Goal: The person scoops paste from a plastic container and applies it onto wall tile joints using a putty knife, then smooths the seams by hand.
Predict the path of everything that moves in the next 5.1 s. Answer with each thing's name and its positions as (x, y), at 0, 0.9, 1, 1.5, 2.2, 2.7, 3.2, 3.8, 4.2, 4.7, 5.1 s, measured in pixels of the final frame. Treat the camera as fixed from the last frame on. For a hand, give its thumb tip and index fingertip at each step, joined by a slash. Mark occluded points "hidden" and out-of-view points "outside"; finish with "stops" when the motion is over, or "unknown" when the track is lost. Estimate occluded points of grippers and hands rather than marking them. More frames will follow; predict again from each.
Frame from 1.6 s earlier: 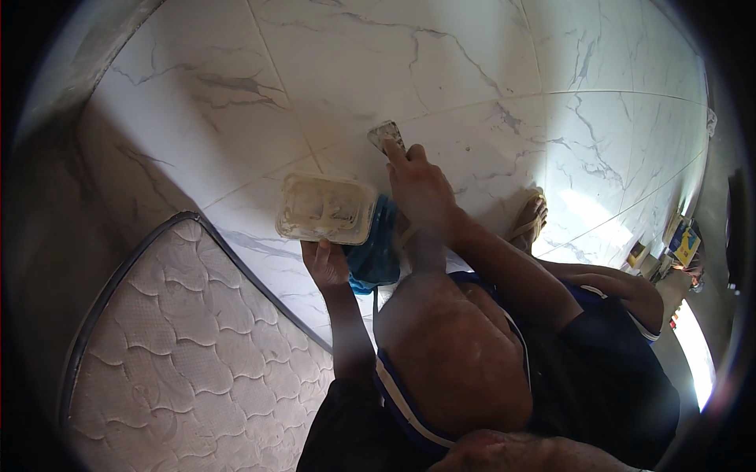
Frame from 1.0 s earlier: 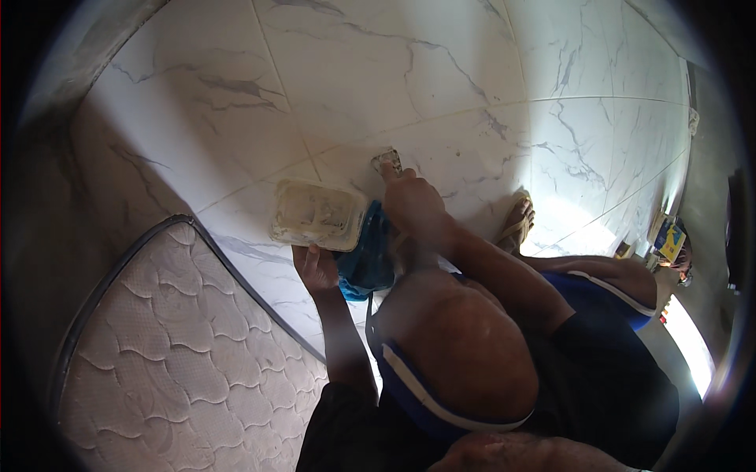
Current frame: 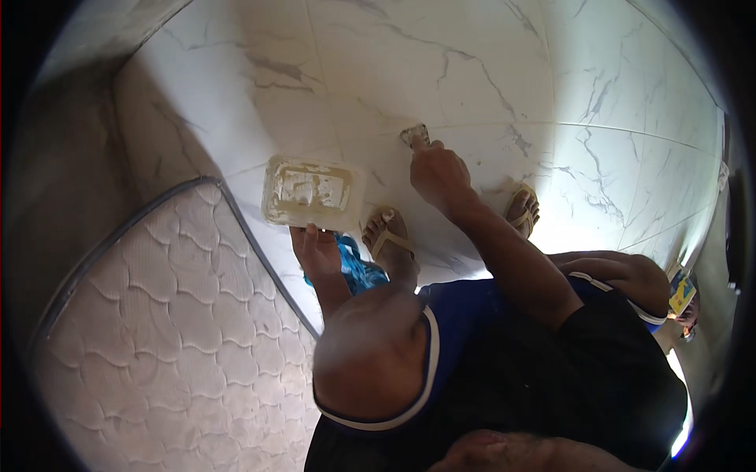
translucent plastic container: (313, 194) (312, 197) (314, 199) (315, 203) (319, 201) (306, 206) (303, 204) (302, 204) (300, 207) (303, 204) (314, 193)
putty knife: (419, 144) (402, 148) (399, 149) (393, 176) (404, 162) (375, 177) (380, 186) (372, 159) (368, 165) (377, 178) (341, 189)
left hand: (313, 225)/(298, 200) (303, 231)/(296, 200) (305, 231)/(298, 200) (308, 233)/(299, 203) (312, 231)/(303, 203) (301, 231)/(292, 203) (299, 234)/(290, 205) (298, 236)/(288, 206) (295, 236)/(286, 207) (299, 235)/(290, 206) (309, 224)/(299, 199)
right hand: (420, 162)/(421, 142) (396, 180)/(400, 146) (400, 175)/(403, 145) (397, 191)/(396, 163) (404, 180)/(405, 154) (379, 197)/(378, 164) (385, 202)/(384, 171) (377, 183)/(377, 149) (373, 189)/(372, 158) (383, 197)/(382, 174) (356, 208)/(354, 181)

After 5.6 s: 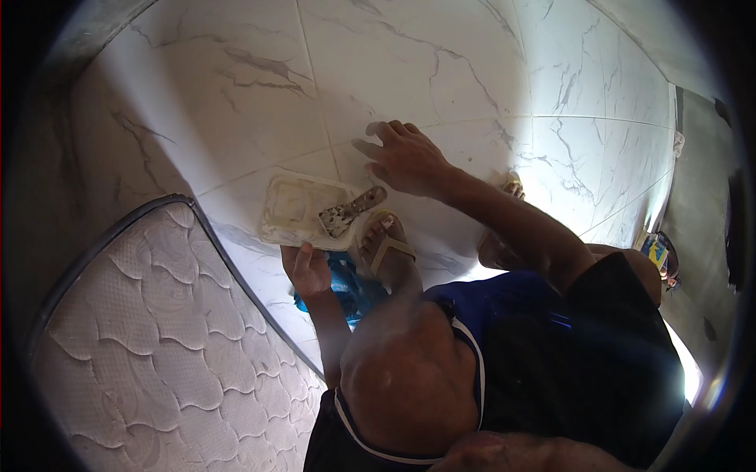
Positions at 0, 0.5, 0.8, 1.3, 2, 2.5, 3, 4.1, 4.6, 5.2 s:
translucent plastic container: (310, 212) (308, 230) (310, 228) (312, 229) (317, 226) (320, 223) (329, 219) (337, 211) (340, 211) (344, 210)
putty knife: (352, 210) (347, 222) (348, 219) (351, 220) (353, 220) (358, 217) (366, 214) (372, 212) (374, 214) (378, 214)
left hand: (307, 246)/(288, 216) (307, 261)/(292, 231) (308, 261)/(293, 231) (311, 260)/(294, 230) (312, 258)/(300, 229) (317, 255)/(303, 227) (327, 250)/(312, 221) (336, 238)/(318, 212) (336, 237)/(318, 212) (343, 234)/(322, 212)
right hand: (368, 171)/(355, 148) (361, 163)/(338, 146) (363, 161)/(344, 145) (388, 154)/(368, 141) (420, 146)/(400, 134) (440, 143)/(423, 131) (455, 142)/(440, 130) (490, 139)/(481, 126) (502, 140)/(494, 125) (516, 138)/(507, 123)

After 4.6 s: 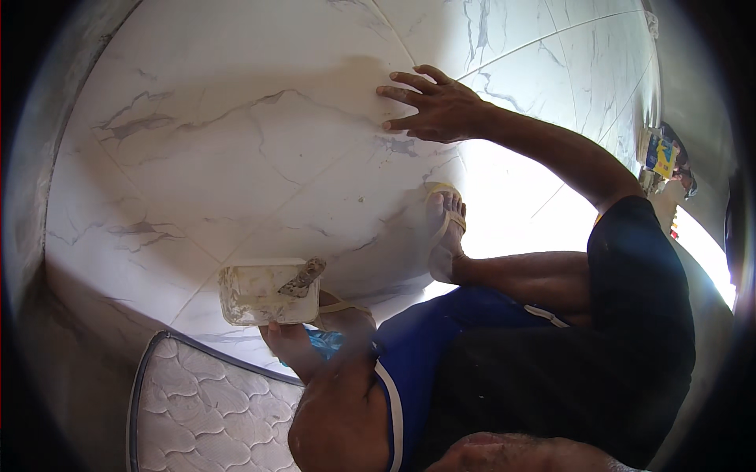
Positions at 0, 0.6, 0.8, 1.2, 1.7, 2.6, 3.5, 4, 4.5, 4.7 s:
translucent plastic container: (269, 293) (272, 291) (273, 291) (273, 290) (273, 290) (274, 287) (253, 269) (361, 244) (374, 241) (372, 243)
putty knife: (302, 278) (306, 278) (305, 277) (306, 278) (307, 279) (309, 276) (303, 288) (400, 272) (408, 270) (407, 272)
left hand: (270, 326)/(256, 296) (272, 324)/(259, 294) (272, 323)/(259, 293) (273, 321)/(259, 293) (270, 322)/(260, 295) (270, 316)/(261, 289) (238, 314)/(228, 262) (339, 280)/(326, 235) (350, 276)/(339, 233) (350, 278)/(340, 233)
right hand: (410, 138)/(388, 129) (430, 124)/(409, 114) (436, 119)/(415, 108) (453, 111)/(431, 99) (398, 154)/(374, 134) (433, 126)/(414, 101) (434, 136)/(434, 104) (423, 126)/(428, 93) (430, 120)/(434, 89) (427, 125)/(430, 95)

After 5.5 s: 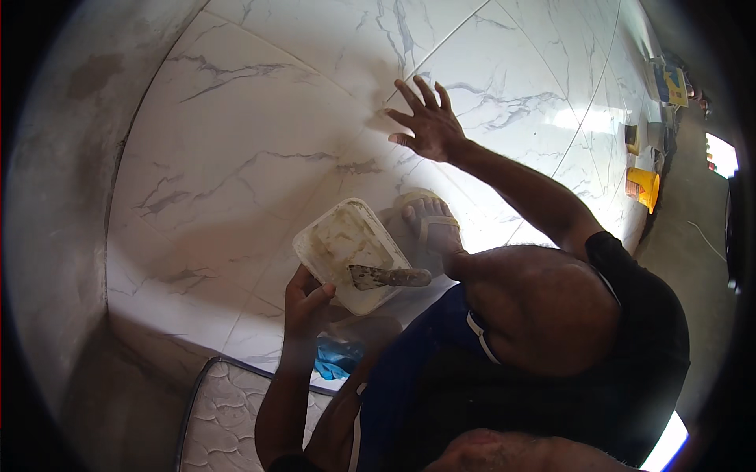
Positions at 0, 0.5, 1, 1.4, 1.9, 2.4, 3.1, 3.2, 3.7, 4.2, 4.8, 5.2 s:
translucent plastic container: (352, 256) (358, 257) (361, 257) (362, 259) (365, 257) (367, 255) (367, 255) (369, 255) (368, 256) (370, 259) stops
putty knife: (390, 277) (393, 278) (397, 278) (397, 279) (398, 278) (400, 278) (400, 277) (401, 278) (400, 280) stops
right hand: (390, 140)/(389, 106) (392, 139)/(387, 105) (394, 146)/(376, 112) (371, 126)/(359, 94) (394, 150)/(376, 114) (399, 152)/(385, 116) (401, 155)/(391, 118) (393, 148)/(382, 110) (411, 164)/(400, 127) (398, 171)/(382, 136) (365, 167)/(355, 126) (372, 181)/(368, 135)

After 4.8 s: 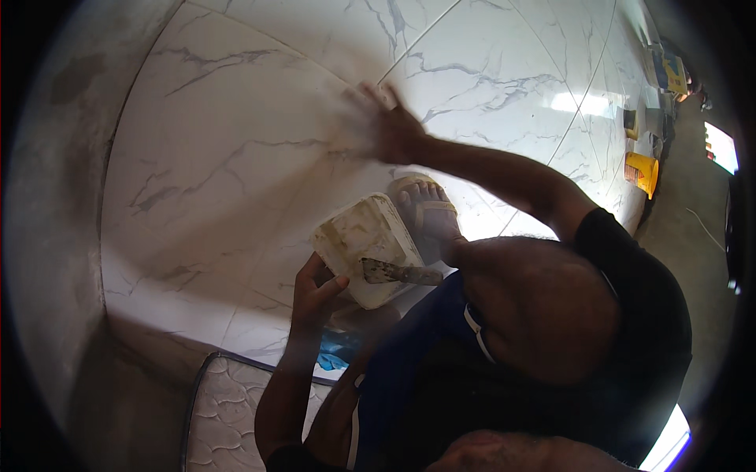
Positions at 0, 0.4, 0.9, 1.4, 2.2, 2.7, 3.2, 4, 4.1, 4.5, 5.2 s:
translucent plastic container: (367, 250) (366, 249) (372, 256) (373, 257) (313, 292) (256, 351) (262, 370) (250, 366) (243, 365) (229, 361) (227, 347)
putty knife: (400, 274) (400, 273) (404, 281) (405, 280) (347, 310) (283, 339) (284, 356) (271, 352) (262, 346) (253, 345) (252, 333)
left hand: (343, 280)/(341, 243) (344, 280)/(342, 242) (350, 285)/(347, 252) (352, 287)/(349, 252) (297, 330)/(291, 293) (258, 380)/(253, 350) (268, 397)/(259, 368) (259, 393)/(249, 361) (253, 391)/(243, 359) (241, 391)/(229, 361) (240, 362)/(232, 341)
right hand: (354, 154)/(343, 112) (363, 168)/(357, 121) (380, 140)/(385, 96) (391, 135)/(402, 93) (369, 164)/(348, 124) (346, 137)/(335, 88) (371, 99)/(374, 48) (336, 97)/(368, 55) (310, 186)/(307, 140) (306, 325)/(280, 287) (391, 163)/(403, 136)

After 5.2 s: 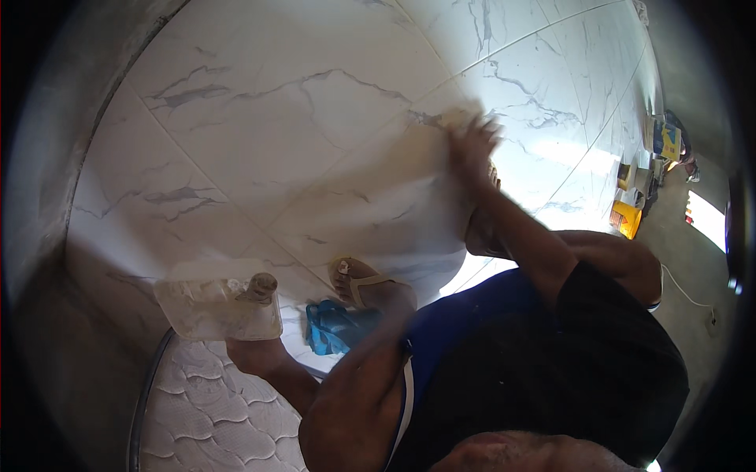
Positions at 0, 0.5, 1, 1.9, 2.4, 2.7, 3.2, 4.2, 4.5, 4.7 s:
translucent plastic container: (220, 302) (233, 293) (280, 282) (304, 269) (307, 267) (286, 275) (315, 149) (402, 33) (386, 34) (379, 37)
putty knife: (256, 290) (272, 280) (319, 272) (341, 266) (345, 267) (327, 266) (385, 155) (427, 51) (396, 54) (390, 61)
left hand: (236, 323)/(226, 298) (235, 329)/(236, 301) (278, 319)/(265, 282) (299, 303)/(285, 270) (297, 322)/(280, 284) (299, 308)/(283, 294) (319, 203)/(291, 164) (405, 67)/(373, 32) (389, 69)/(356, 38) (382, 74)/(349, 46)
right hand: (436, 150)/(452, 129) (407, 136)/(427, 103) (447, 76)/(473, 55) (475, 136)/(451, 103) (409, 42)/(416, 15) (385, 42)/(378, 5) (445, 61)/(433, 25) (448, 65)/(445, 61) (417, 71)/(410, 61) (409, 73)/(409, 71)

